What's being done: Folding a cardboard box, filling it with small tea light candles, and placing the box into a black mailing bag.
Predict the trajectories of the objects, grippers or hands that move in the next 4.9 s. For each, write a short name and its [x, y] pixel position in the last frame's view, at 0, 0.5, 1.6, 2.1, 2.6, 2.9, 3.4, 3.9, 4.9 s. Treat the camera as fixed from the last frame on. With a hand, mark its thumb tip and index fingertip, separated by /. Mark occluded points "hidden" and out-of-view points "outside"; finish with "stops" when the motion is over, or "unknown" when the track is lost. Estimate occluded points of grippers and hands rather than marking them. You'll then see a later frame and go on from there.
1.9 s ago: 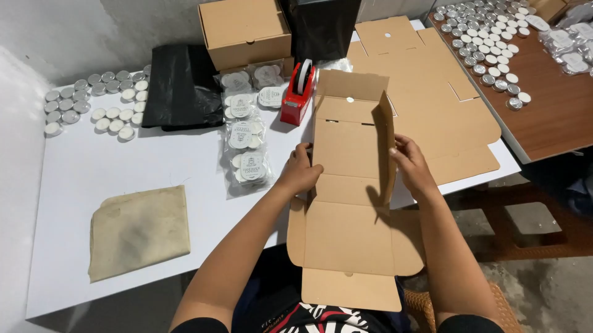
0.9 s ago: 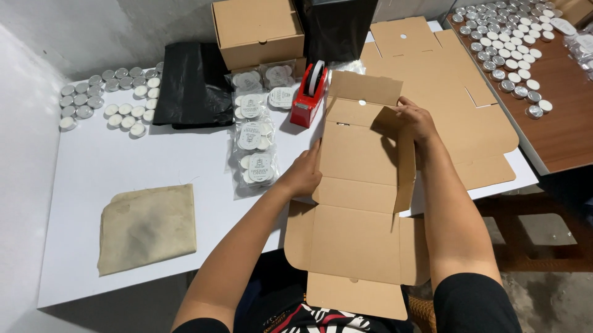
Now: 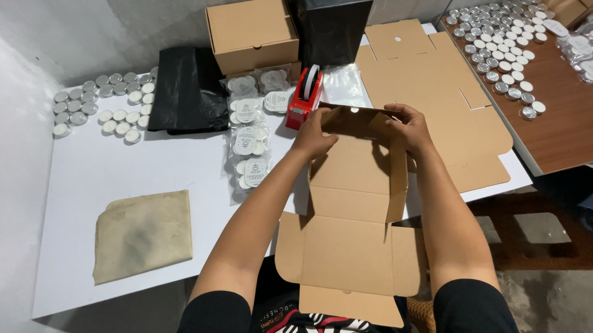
cardboard mailer box: [350, 203] [354, 207] [353, 209] [348, 204] [339, 215] [306, 211] [278, 230] [266, 244] [268, 247]
left hand: [337, 137]/[330, 111] [325, 135]/[326, 111] [342, 139]/[344, 116] [294, 241]/[273, 211] [273, 223]/[266, 189] [227, 203]/[231, 176] [131, 226]/[170, 175] [135, 214]/[174, 177] [129, 219]/[171, 212]
right hand: [384, 125]/[386, 108] [382, 132]/[385, 121] [371, 139]/[376, 113] [408, 213]/[419, 195] [388, 252]/[388, 257] [341, 261]/[329, 249] [282, 302]/[292, 295] [313, 213]/[297, 203] [252, 174]/[272, 151]

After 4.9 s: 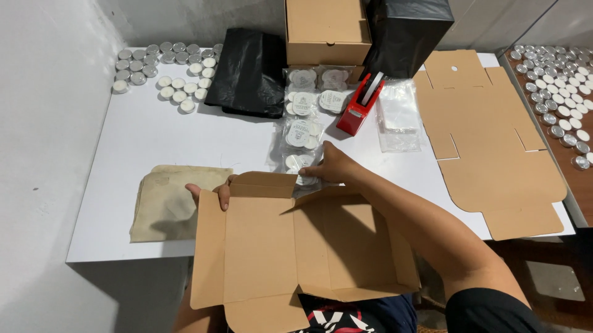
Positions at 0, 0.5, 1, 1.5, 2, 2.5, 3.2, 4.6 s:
bag of tea light candles: [303, 166] [328, 167] [351, 203] [362, 208] [366, 209] [370, 215] [370, 215] hidden
bag of tea light candles: hidden hidden [320, 169] [320, 169] [320, 169] [314, 172] [336, 162] [371, 207]
left hand: [176, 189]/[219, 191] [187, 184]/[225, 204] [194, 177]/[231, 203] [210, 193]/[238, 214] [198, 177]/[233, 204] [192, 185]/[226, 210] [193, 184]/[227, 211] [190, 185]/[229, 206]
right hand: [300, 170]/[320, 151] [327, 167]/[331, 158] [357, 205]/[354, 179] [365, 213]/[365, 196] [357, 230]/[356, 212] [321, 181]/[316, 159] [339, 171]/[334, 148] [311, 209]/[315, 184]

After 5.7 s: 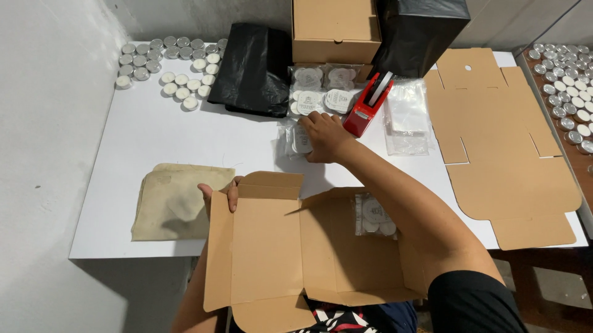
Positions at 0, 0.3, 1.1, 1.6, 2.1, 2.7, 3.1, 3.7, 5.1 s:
bag of tea light candles: [304, 138] [306, 140] [374, 257] [378, 261] [379, 261] [392, 263] [392, 263] [392, 263] hidden
bag of tea light candles: hidden hidden [299, 143] [299, 143] [299, 143] [299, 143] [299, 143] [327, 158] [389, 261]
right hand: [310, 156]/[303, 125] [309, 160]/[302, 125] [385, 260]/[362, 236] [391, 271]/[357, 257] [352, 281]/[350, 247] [352, 251]/[353, 246] [305, 165]/[303, 137] [337, 179]/[321, 140] [397, 284]/[372, 248]

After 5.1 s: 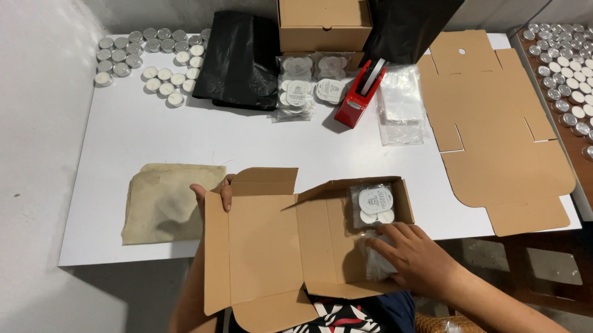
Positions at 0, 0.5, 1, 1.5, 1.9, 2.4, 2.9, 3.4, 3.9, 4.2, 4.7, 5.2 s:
bag of tea light candles: [296, 94] [296, 94] [291, 98] [296, 111] [334, 218] [332, 212] [341, 255] [340, 261] stops
right hand: [393, 275]/[368, 241] [319, 143]/[315, 99] [297, 125]/[291, 86] [303, 135]/[296, 94] [345, 243]/[331, 195] [339, 231]/[333, 192] [331, 285]/[340, 233] [351, 269]/[341, 245] [332, 232]/[322, 195] [325, 232]/[339, 194] [333, 236]/[331, 200] [329, 243]/[327, 198]

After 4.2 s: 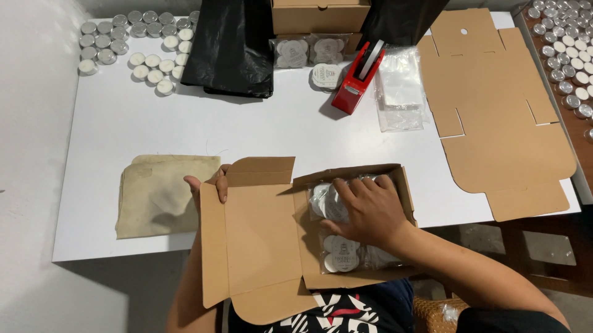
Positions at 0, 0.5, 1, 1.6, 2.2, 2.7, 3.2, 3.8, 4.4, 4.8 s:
bag of tea light candles: [340, 253] [340, 253] [340, 253] [340, 253] [340, 253] [340, 253] [340, 253] [338, 246] [296, 216] [296, 216]
bag of tea light candles: [330, 201] [330, 201] [329, 202] [328, 204] [320, 203] [379, 188] [376, 194] [387, 196] stops
right hand: [323, 223]/[337, 184] [331, 227]/[329, 191] [328, 234]/[325, 189] [324, 230]/[316, 189] [322, 225]/[310, 186] [378, 212]/[370, 163] [386, 219]/[373, 186] [334, 260]/[326, 248] [326, 246]/[318, 230] [333, 237]/[324, 215]

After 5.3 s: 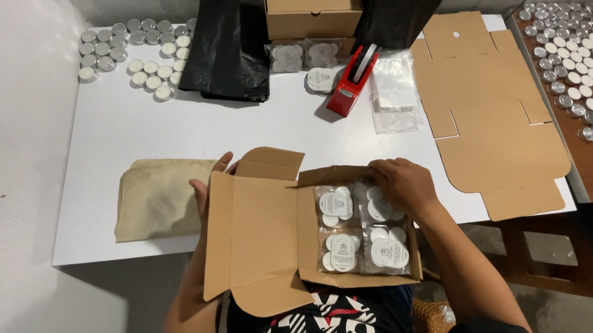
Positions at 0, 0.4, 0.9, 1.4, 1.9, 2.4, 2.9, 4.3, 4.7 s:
cardboard mailer box: [306, 228] [325, 175] [294, 182] [297, 185] [298, 187] [297, 188] [296, 191] [309, 221] [312, 225]
left hand: [183, 178]/[234, 175] [236, 239]/[240, 190] [273, 201]/[259, 176] [281, 194]/[285, 190] [303, 216]/[305, 189] [303, 221]/[311, 199] [301, 221]/[312, 199] [316, 216]/[309, 197] [299, 217]/[281, 185]
right hand: [373, 170]/[372, 167] [411, 192]/[408, 183] [347, 200]/[351, 162] [336, 191]/[325, 190] [332, 183]/[321, 197] [334, 185]/[326, 188] [340, 142]/[342, 140] [353, 205]/[355, 202] [348, 213]/[346, 184]

